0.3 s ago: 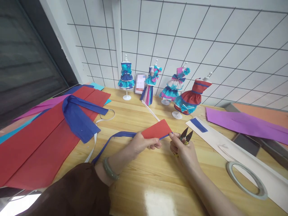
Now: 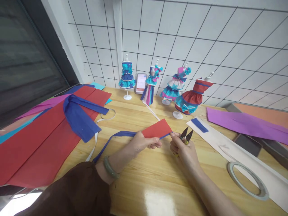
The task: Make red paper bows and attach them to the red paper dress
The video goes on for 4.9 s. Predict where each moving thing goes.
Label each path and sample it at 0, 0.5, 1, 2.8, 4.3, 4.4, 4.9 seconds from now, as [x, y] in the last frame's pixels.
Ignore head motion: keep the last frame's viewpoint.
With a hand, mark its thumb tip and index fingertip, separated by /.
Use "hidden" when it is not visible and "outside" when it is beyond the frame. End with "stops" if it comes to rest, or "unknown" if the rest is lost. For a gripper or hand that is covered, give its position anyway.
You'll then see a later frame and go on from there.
yellow and black thread snips: [185, 138] [163, 145] [163, 146] [162, 144] stops
red paper strip with blue trim: [157, 130] [150, 123] [152, 127] hidden [151, 128] stops
left hand: [160, 138]/[162, 140] [155, 131]/[157, 131] [158, 135]/[158, 134] unknown
right hand: [172, 133]/[173, 140] [163, 138]/[157, 145] [162, 139]/[159, 148] [161, 137]/[161, 149] [160, 137]/[161, 146] [161, 136]/[161, 146] [160, 137]/[157, 144]

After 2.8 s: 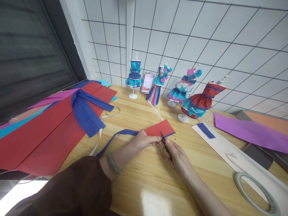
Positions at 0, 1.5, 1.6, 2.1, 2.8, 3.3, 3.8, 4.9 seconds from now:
right hand: [166, 139]/[165, 151] [165, 138]/[165, 148] [166, 138]/[165, 148] [166, 138]/[161, 146] [166, 139]/[159, 147] [167, 139]/[161, 149] [167, 138]/[167, 154] [166, 137]/[168, 152]

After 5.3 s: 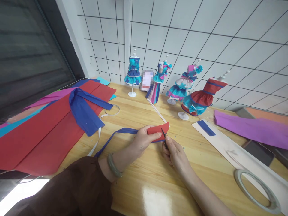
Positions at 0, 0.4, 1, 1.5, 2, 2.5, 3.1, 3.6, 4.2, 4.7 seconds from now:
yellow and black thread snips: [166, 141] [164, 143] [166, 142] [166, 142] [165, 143] [165, 143] [165, 142] [167, 143] [182, 134] [186, 139]
red paper strip with blue trim: [156, 131] [156, 134] [157, 134] [157, 135] [156, 134] [156, 134] [156, 135] [152, 134] [148, 130] [149, 131]
small red paper square with blue edge: [152, 140] [152, 140] [152, 140] [152, 140] [152, 140] [152, 140] [152, 140] [152, 140] [152, 140] [157, 148]
small red paper square with blue edge: hidden hidden hidden hidden hidden hidden hidden [174, 137] [165, 166] [165, 166]
left hand: [163, 134]/[161, 129] [160, 133]/[158, 126] [162, 135]/[160, 129] [161, 135]/[159, 128] [161, 134]/[159, 128] [161, 135]/[159, 129] [162, 135]/[158, 126] [156, 131]/[153, 123] [152, 127]/[149, 121] [152, 128]/[151, 121]
right hand: [166, 136]/[168, 150] [165, 136]/[167, 151] [167, 136]/[167, 152] [166, 136]/[167, 153] [166, 136]/[165, 154] [165, 136]/[167, 152] [165, 136]/[167, 150] [168, 135]/[162, 145] [180, 135]/[182, 134] [163, 144]/[161, 143]

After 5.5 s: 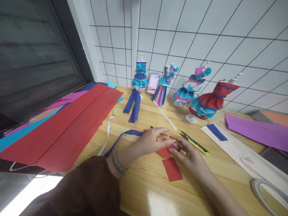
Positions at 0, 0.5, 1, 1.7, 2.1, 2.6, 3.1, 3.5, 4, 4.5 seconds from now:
small red paper square with blue edge: [166, 151] [162, 137] [164, 138] [164, 146] [165, 147] [164, 137] [163, 135] [166, 143] [169, 140] [169, 140]
small red paper square with blue edge: [172, 170] [172, 170] [169, 161] [173, 151] [170, 152] [169, 144] [166, 142] [169, 152] [171, 149] [171, 148]
left hand: [170, 141]/[171, 130] [164, 132]/[163, 130] [164, 135]/[162, 129] [171, 144]/[171, 145] [172, 144]/[172, 146] [165, 131]/[168, 133] [168, 139]/[166, 133] [171, 147]/[171, 137] [173, 147]/[172, 140] [174, 146]/[172, 141]
right hand: [170, 148]/[169, 138] [174, 161]/[174, 161] [174, 155]/[174, 153] [183, 153]/[174, 154] [180, 155]/[171, 156] [179, 151]/[173, 149] [181, 149]/[174, 147] [171, 145]/[167, 145] [174, 142]/[170, 140] [175, 141]/[169, 139]

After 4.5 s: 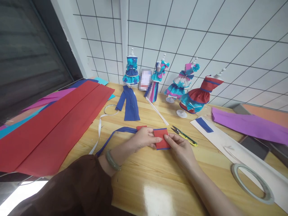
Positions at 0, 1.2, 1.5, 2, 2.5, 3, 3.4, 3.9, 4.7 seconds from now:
small red paper square with blue edge: [161, 134] [160, 136] [160, 135] [160, 136] [159, 133] [159, 133] [159, 134] [155, 129] [156, 131]
small red paper square with blue edge: [162, 143] [160, 143] [160, 143] [160, 144] [159, 142] [160, 142] [160, 142] [156, 137] [156, 138]
left hand: [165, 140]/[164, 136] [164, 136]/[160, 137] [163, 135]/[158, 137] [165, 140]/[164, 138] [163, 137]/[163, 134] [164, 139]/[164, 136] [163, 140]/[163, 136] [161, 135]/[161, 132] [161, 137]/[161, 138]
right hand: [166, 136]/[161, 134] [166, 136]/[165, 134] [167, 136]/[167, 131] [167, 136]/[167, 131] [164, 137]/[165, 129] [165, 137]/[166, 129] [165, 136]/[166, 129] [161, 143]/[161, 140] [162, 143]/[159, 142]

